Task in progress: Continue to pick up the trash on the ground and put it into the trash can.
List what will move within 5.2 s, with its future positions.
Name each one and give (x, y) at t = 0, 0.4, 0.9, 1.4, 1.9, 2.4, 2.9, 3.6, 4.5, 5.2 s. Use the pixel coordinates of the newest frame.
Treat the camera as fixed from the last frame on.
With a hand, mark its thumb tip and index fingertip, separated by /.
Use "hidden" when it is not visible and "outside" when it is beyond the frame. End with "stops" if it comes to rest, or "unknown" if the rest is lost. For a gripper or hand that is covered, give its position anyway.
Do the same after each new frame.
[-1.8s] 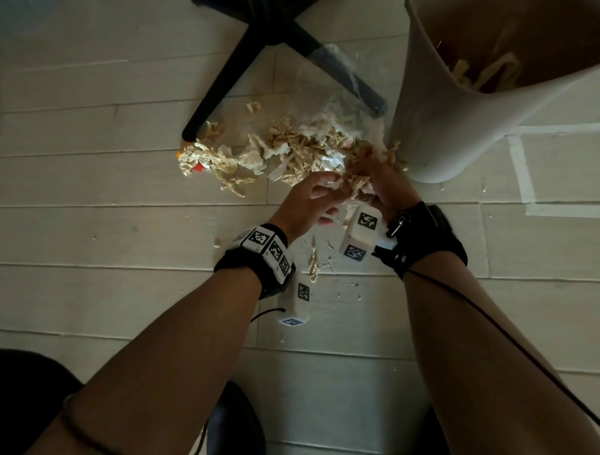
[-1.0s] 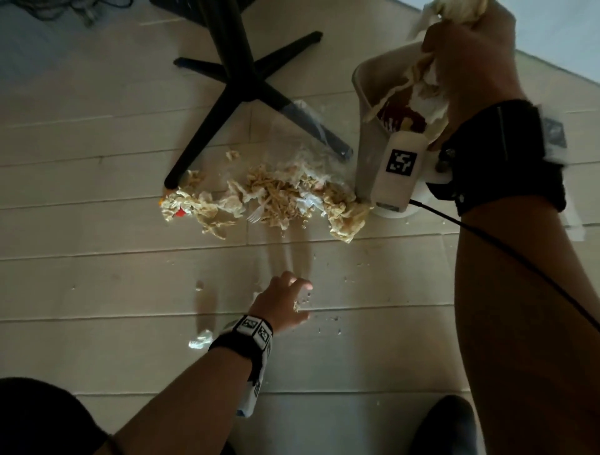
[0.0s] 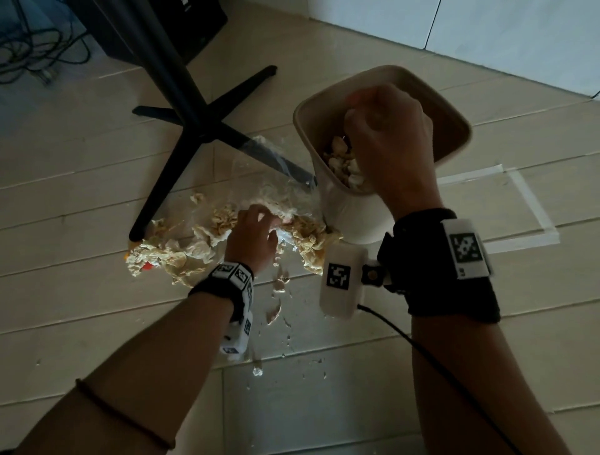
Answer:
clear plastic wrap: (267, 174) (254, 174) (247, 217) (244, 260) (261, 252) (219, 261) (191, 231) (224, 243) (236, 268) (249, 281)
bunch of stained tissues: (302, 236) (302, 236) (302, 236) (302, 236) (302, 236) (302, 236) (268, 242) (265, 246) (285, 250) (289, 243)
left hand: (271, 236)/(276, 225) (263, 215)/(265, 200) (267, 248)/(254, 257) (254, 269)/(269, 250) (277, 254)/(276, 251) (230, 243)/(229, 234) (196, 224)/(196, 212) (259, 252)/(252, 223) (282, 268)/(269, 251) (259, 233)/(265, 233)
right hand: (355, 109)/(348, 100) (289, 165)/(274, 158) (278, 237)/(284, 216) (262, 251)/(280, 239) (273, 252)/(264, 249) (273, 228)/(274, 231) (282, 260)/(305, 223) (260, 251)/(285, 251) (268, 241)/(271, 251) (284, 219)/(283, 239)

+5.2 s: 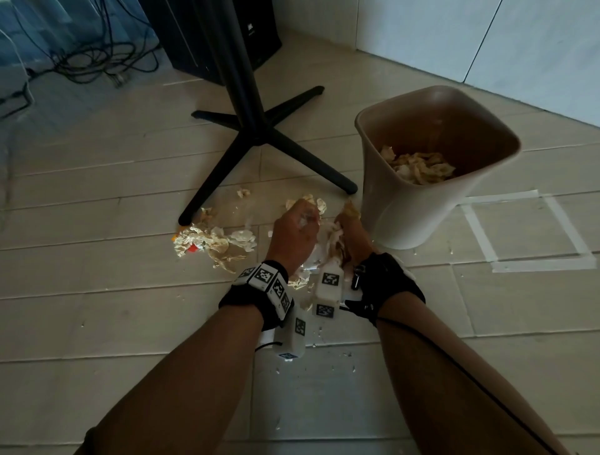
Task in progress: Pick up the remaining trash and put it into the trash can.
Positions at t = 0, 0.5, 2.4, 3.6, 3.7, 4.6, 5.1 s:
clear plastic wrap: (325, 242) (332, 190) hidden hidden hidden hidden hidden
bunch of stained tissues: (342, 230) (352, 170) (398, 166) (396, 171) stops
small clump of brownish tissue: (309, 203) (309, 203) (309, 203) hidden hidden (316, 216) (321, 244)
left hand: (312, 221)/(318, 219) (304, 133)/(349, 139) (365, 246)/(364, 241) unknown
right hand: (336, 210)/(332, 229) (317, 166)/(313, 176) (408, 153)/(405, 137) unknown

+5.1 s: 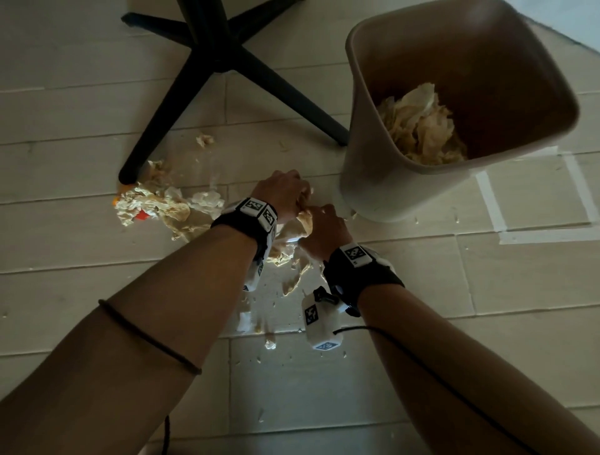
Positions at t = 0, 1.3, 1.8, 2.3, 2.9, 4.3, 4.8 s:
small clump of brownish tissue: (304, 211) (285, 200) (308, 234) (298, 237) (282, 185) (401, 106) hidden
white plastic fork: hidden (281, 278) hidden hidden (258, 193) hidden hidden
left hand: (299, 208)/(307, 198) (290, 201)/(291, 204) (316, 248)/(315, 237) (294, 233)/(300, 219) (256, 223)/(250, 223) (265, 238)/(264, 234) (231, 174)/(233, 169)
right hand: (305, 242)/(305, 211) (304, 216)/(285, 234) (308, 199)/(290, 233) (296, 238)/(295, 242) (279, 178)/(262, 170) (374, 74)/(386, 91) outside

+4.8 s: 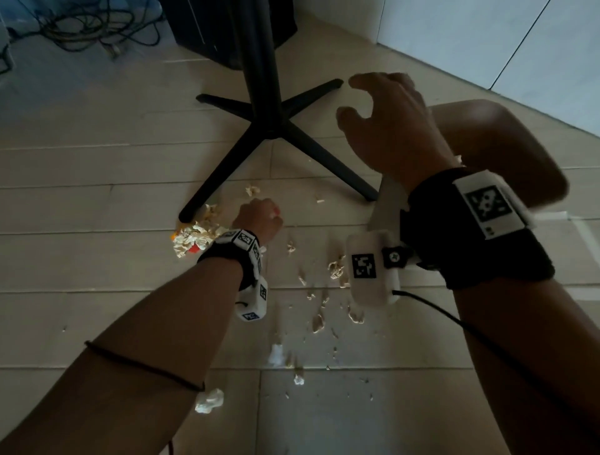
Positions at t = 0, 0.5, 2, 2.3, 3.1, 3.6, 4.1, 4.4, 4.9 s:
tissue scraps with orange-red wrapper: (193, 239) (193, 239) (193, 239) (193, 239) (193, 239) (186, 239) (266, 261) (288, 267) (292, 279)
left hand: (278, 217)/(279, 214) (264, 207)/(264, 185) (270, 251)/(265, 241) (243, 228)/(241, 222) (242, 235)/(241, 229) (220, 239)/(211, 231) (281, 265)/(284, 241) (294, 270)/(299, 257) (296, 283)/(298, 266)
right hand: (341, 108)/(351, 76) (312, 215)/(308, 199) (310, 285)/(311, 263) (312, 286)/(313, 264) (313, 285)/(318, 254) (313, 285)/(317, 258) (305, 276)/(315, 257) (288, 274)/(298, 251) (316, 279)/(311, 266)

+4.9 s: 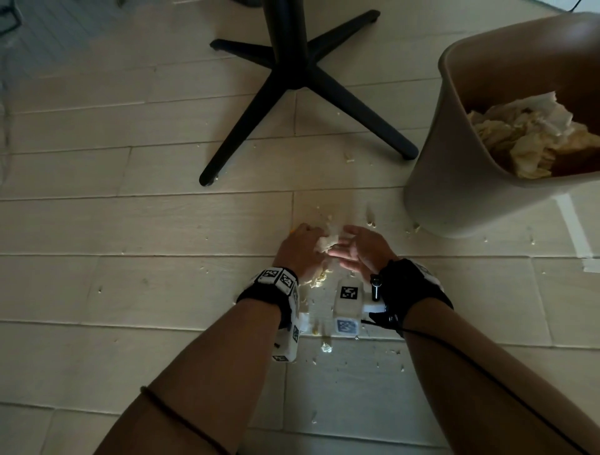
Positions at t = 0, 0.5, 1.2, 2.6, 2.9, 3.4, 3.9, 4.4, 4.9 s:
tissue scraps with orange-red wrapper: (322, 249) (352, 268) (392, 269) (421, 216) (420, 225) (434, 266) (439, 280) (453, 309) (450, 333)
left hand: (325, 252)/(327, 234) (349, 251)/(345, 246) (345, 202)/(357, 200) (320, 179)/(324, 176) (314, 200)/(325, 191) (333, 229)/(337, 229) (348, 250)/(351, 252) (376, 253)/(377, 254) (396, 281)/(402, 280)
right hand: (347, 248)/(342, 234) (339, 219)/(328, 246) (374, 246)/(374, 248) (381, 229)/(381, 220) (378, 233)/(384, 227) (419, 257)/(411, 245) (414, 262)/(415, 259) (425, 274)/(422, 278) (404, 266)/(400, 272)

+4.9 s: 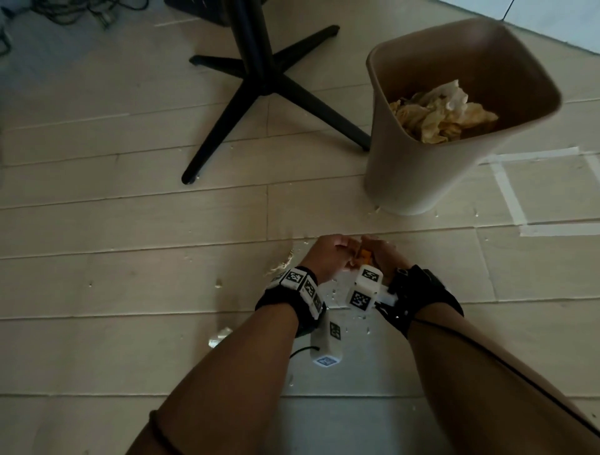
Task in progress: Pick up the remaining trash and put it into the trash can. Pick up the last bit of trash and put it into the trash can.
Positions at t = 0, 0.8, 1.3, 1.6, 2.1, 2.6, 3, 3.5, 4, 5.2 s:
tissue scraps with orange-red wrapper: (362, 257) (335, 262) (330, 272) (323, 264) (287, 298) (280, 306) (291, 303) (295, 290) (307, 293) (492, 55)
small white tissue ball: (219, 338) (219, 338) (219, 338) (220, 326) (222, 308) (219, 307) (215, 281) (263, 279) hidden hidden
left hand: (353, 251)/(358, 250) (302, 243)/(305, 232) (276, 272)/(288, 255) (269, 269)/(275, 254) (228, 303)/(226, 305) (224, 311)/(221, 304) (216, 286)/(213, 281) (264, 282)/(266, 279) (276, 287)/(278, 280) (458, 57)/(457, 50)
right hand: (362, 241)/(358, 246) (339, 243)/(346, 240) (309, 269)/(323, 246) (317, 272)/(319, 257) (283, 283)/(285, 273) (275, 299)/(277, 289) (284, 290)/(291, 280) (292, 276)/(288, 267) (295, 259)/(308, 259) outside

